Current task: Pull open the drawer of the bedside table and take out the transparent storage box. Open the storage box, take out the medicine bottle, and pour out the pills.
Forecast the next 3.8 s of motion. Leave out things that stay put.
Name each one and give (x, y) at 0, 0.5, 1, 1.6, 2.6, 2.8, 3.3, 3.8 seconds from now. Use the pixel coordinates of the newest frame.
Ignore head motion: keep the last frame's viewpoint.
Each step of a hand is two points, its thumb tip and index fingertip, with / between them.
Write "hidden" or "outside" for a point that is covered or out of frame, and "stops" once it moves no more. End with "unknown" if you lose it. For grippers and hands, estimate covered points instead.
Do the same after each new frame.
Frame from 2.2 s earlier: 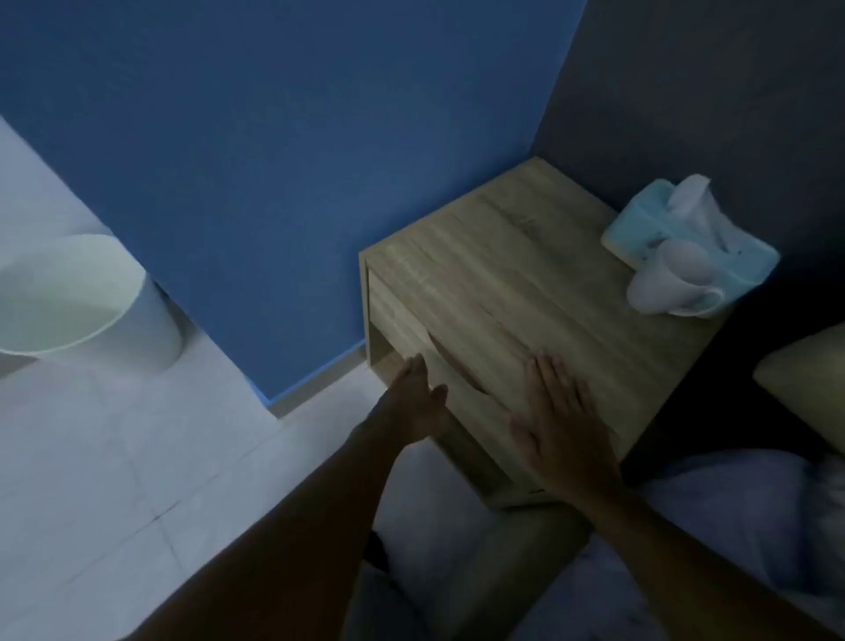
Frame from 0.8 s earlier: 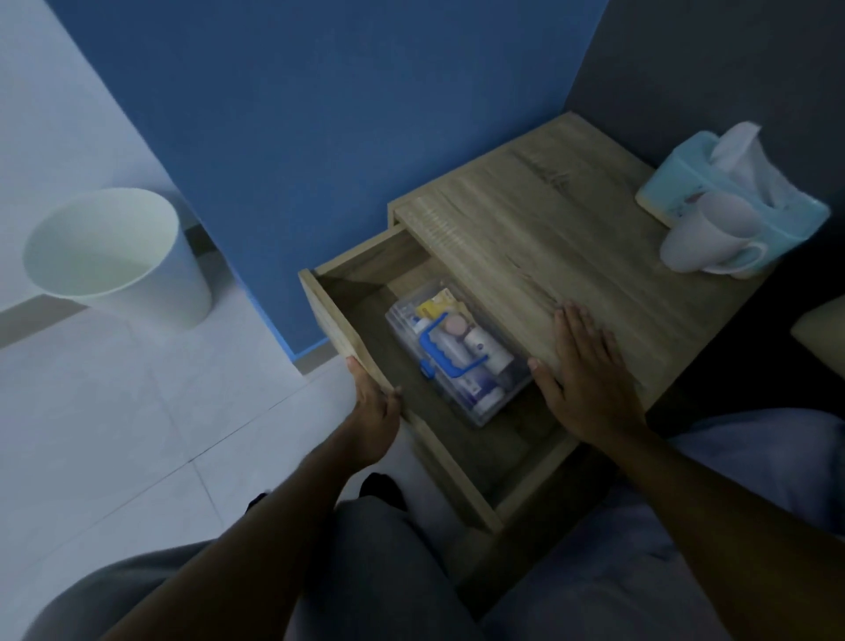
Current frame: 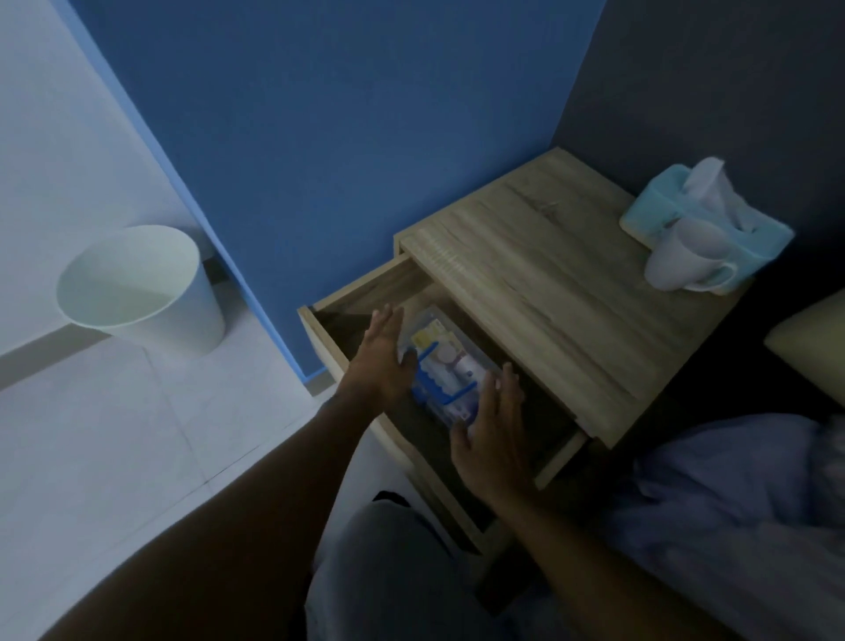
transparent storage box with blue handle: (449, 370) (448, 366) (429, 358) (470, 237) (493, 211) stops
small round pink lid: (446, 353) (446, 353) (427, 333) (464, 216) hidden hidden hidden hidden
left hand: (416, 351)/(399, 299) (421, 351)/(406, 324) (390, 321)/(371, 300) (425, 204)/(405, 198) (457, 236)/(459, 193) (453, 236)/(441, 195) (472, 219)/(451, 233) (457, 242)/(454, 231)
right hand: (454, 415)/(492, 367) (471, 402)/(521, 378) (470, 385)/(517, 358) (513, 253)/(557, 231) (525, 254)/(542, 213) (525, 253)/(547, 200) (506, 270)/(544, 217) (506, 274)/(545, 213)

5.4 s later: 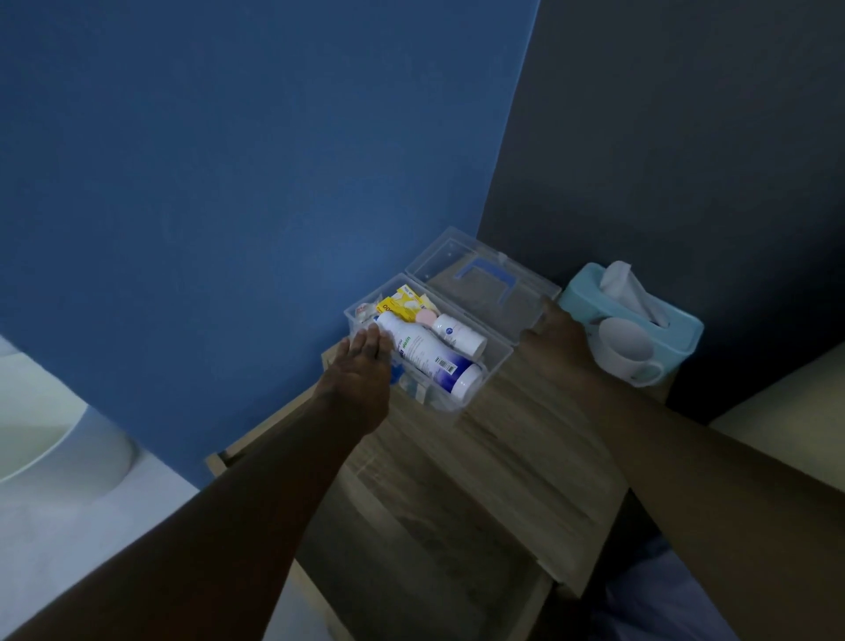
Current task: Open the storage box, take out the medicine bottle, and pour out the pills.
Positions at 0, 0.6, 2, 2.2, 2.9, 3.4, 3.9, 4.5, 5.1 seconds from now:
small clear pill container: hidden hidden (518, 327) (528, 340) (561, 340) (563, 341) (548, 344) (542, 358) (535, 424)
small round pink lid: (426, 317) (424, 315) (528, 311) (542, 330) (589, 328) (587, 331) (563, 329) (556, 341) (603, 417)
left hand: (373, 383)/(385, 324) (377, 373)/(382, 316) (506, 308)/(547, 331) (519, 317)/(554, 345) (554, 314)/(584, 326) (555, 316)/(596, 330) (539, 325)/(577, 337) (540, 351)/(578, 362) (558, 442)/(539, 411)
right hand: (529, 332)/(539, 299) (420, 317)/(416, 302) (524, 315)/(511, 291) (544, 341)/(523, 302) (587, 351)/(557, 272) (578, 341)/(549, 314) (564, 338)/(541, 304) (550, 360)/(539, 328) (579, 421)/(606, 421)

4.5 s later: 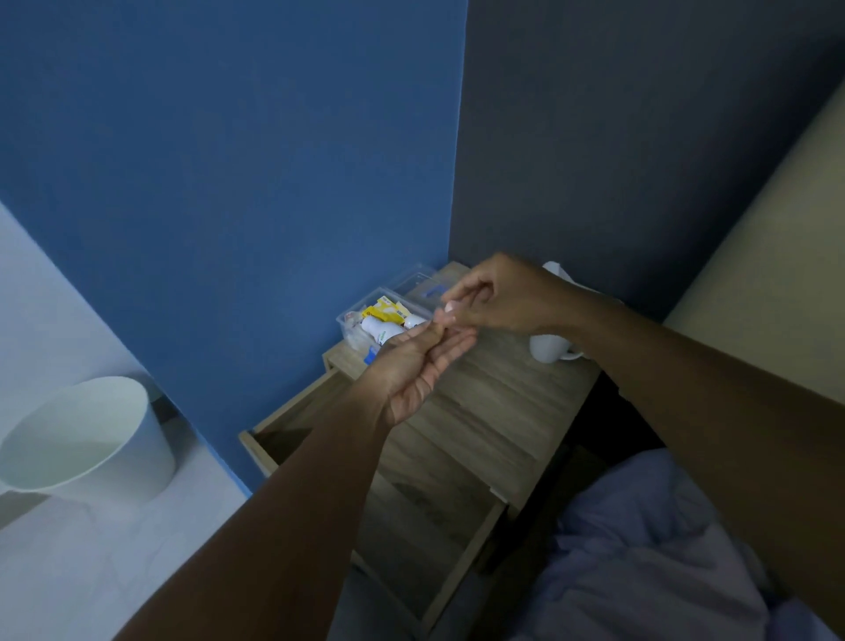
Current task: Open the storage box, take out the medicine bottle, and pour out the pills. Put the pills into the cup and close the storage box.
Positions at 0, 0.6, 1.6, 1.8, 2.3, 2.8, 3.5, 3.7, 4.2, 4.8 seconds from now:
small clear pill container: (448, 321) (475, 383) (488, 402) stops
small round pink lid: (452, 308) (518, 369) (517, 419) stops
white mug: (551, 346) (551, 346) (551, 346) (551, 346) (550, 333) (533, 335) (519, 367) stops
left hand: (444, 316)/(466, 319) (486, 390)/(478, 373) (471, 431)/(463, 397) (463, 441)/(455, 403) (454, 437)/(454, 401) (457, 439)/(456, 400) (457, 451)/(456, 403) (428, 428)/(429, 414) (376, 360)/(367, 326) (367, 354)/(359, 321)
right hand: (443, 317)/(443, 302) (501, 374)/(518, 370) (524, 417)/(531, 398) (548, 402)/(547, 382) (536, 337)/(564, 313) (515, 343)/(543, 313) (501, 380)/(528, 340) (490, 368)/(526, 332) (452, 313)/(473, 303) (462, 265)/(469, 263)

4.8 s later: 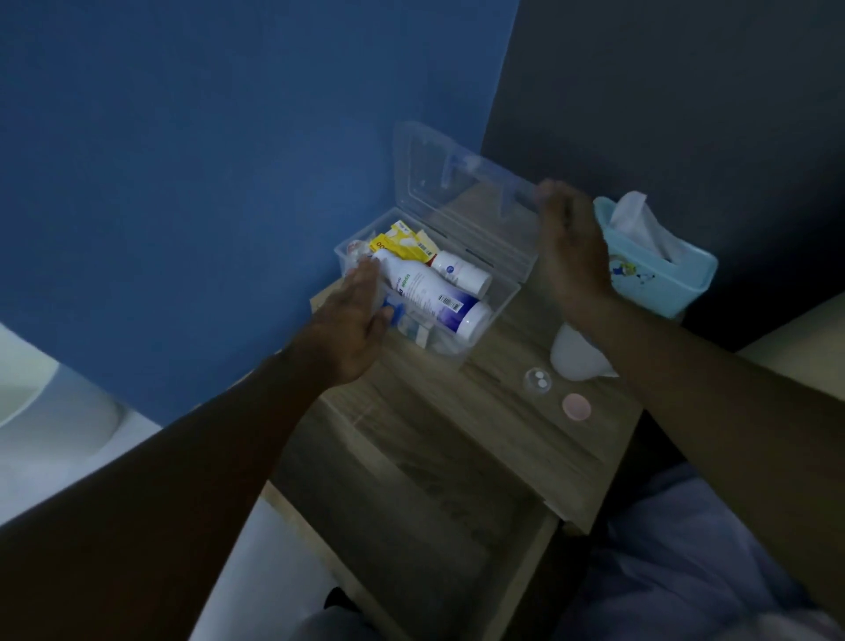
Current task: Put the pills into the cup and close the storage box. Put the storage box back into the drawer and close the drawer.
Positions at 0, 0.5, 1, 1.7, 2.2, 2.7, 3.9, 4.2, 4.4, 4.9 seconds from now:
transparent storage box with blue handle: (425, 284) (432, 275) (430, 275) (424, 279) (426, 279) (424, 277) (389, 462) (381, 501) (386, 497) (392, 481)
left hand: (385, 310)/(372, 258) (351, 299)/(361, 227) (344, 307)/(361, 229) (378, 317)/(381, 249) (387, 298)/(379, 253) (404, 311)/(385, 247) (314, 359)/(291, 342) (324, 425)/(305, 418) (332, 441)/(330, 433) (346, 435)/(333, 403)
right hand: (551, 183)/(545, 183) (459, 332)/(463, 294) (455, 336)/(463, 299) (458, 319)/(479, 274) (457, 318)/(480, 272) (456, 299)/(476, 274) (457, 439)/(480, 418) (441, 491)/(459, 468) (433, 498)/(472, 468) (439, 493)/(469, 468)

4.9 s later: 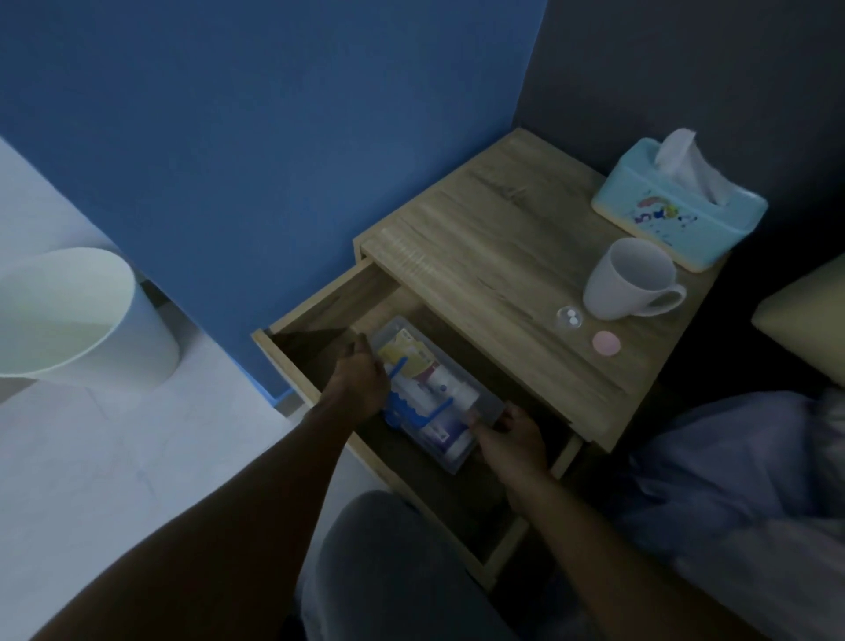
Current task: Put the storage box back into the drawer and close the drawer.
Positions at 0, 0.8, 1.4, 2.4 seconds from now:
wooden drawer: (420, 410) (420, 410) (430, 388) (443, 349)
transparent storage box with blue handle: (430, 393) (424, 410) (424, 410) hidden
left hand: (386, 361)/(374, 334) (366, 444)/(316, 392) (410, 407)/(364, 363) (464, 344)/(427, 313)
right hand: (470, 415)/(498, 397) (550, 398)/(547, 359) stops

